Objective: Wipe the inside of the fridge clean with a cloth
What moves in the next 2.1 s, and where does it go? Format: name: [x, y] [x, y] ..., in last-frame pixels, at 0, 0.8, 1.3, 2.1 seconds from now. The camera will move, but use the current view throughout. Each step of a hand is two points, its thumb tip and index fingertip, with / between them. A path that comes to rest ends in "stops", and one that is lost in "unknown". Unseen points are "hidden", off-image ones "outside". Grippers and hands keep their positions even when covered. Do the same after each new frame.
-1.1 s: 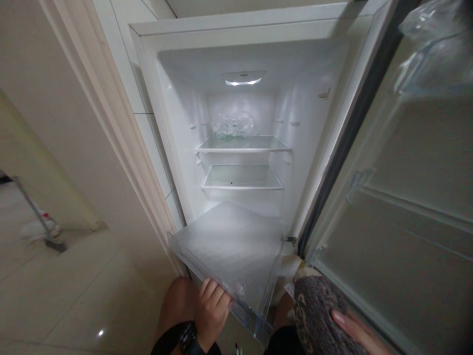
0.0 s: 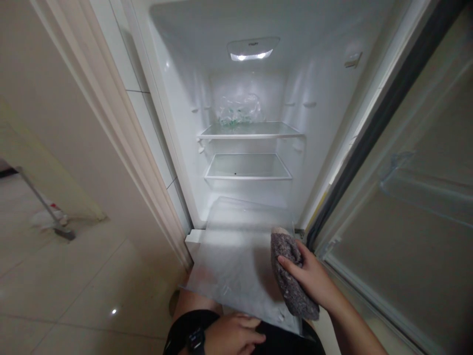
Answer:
gray and white cloth: [290, 274] [237, 212] [215, 281] [248, 259]
right hand: [279, 254]/[283, 239] [234, 224]/[231, 212] [210, 295]/[205, 284] [255, 272]/[243, 253]

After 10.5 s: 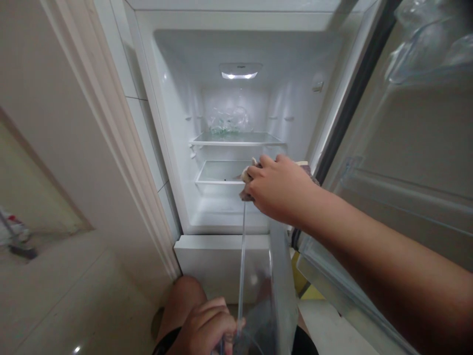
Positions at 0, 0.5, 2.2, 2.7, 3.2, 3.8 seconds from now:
clear plastic fridge drawer: [268, 266] [253, 247] hidden hidden [231, 259] [230, 260]
gray and white cloth: [270, 177] [254, 296] [247, 215] [199, 262] [261, 229] [280, 288]
left hand: outside/[237, 348] [215, 342]/[218, 302] unknown
right hand: [251, 195]/[256, 194] [248, 346]/[237, 316] [243, 209]/[243, 205] [179, 281]/[181, 276] [259, 240]/[253, 227] [283, 295]/[276, 275]

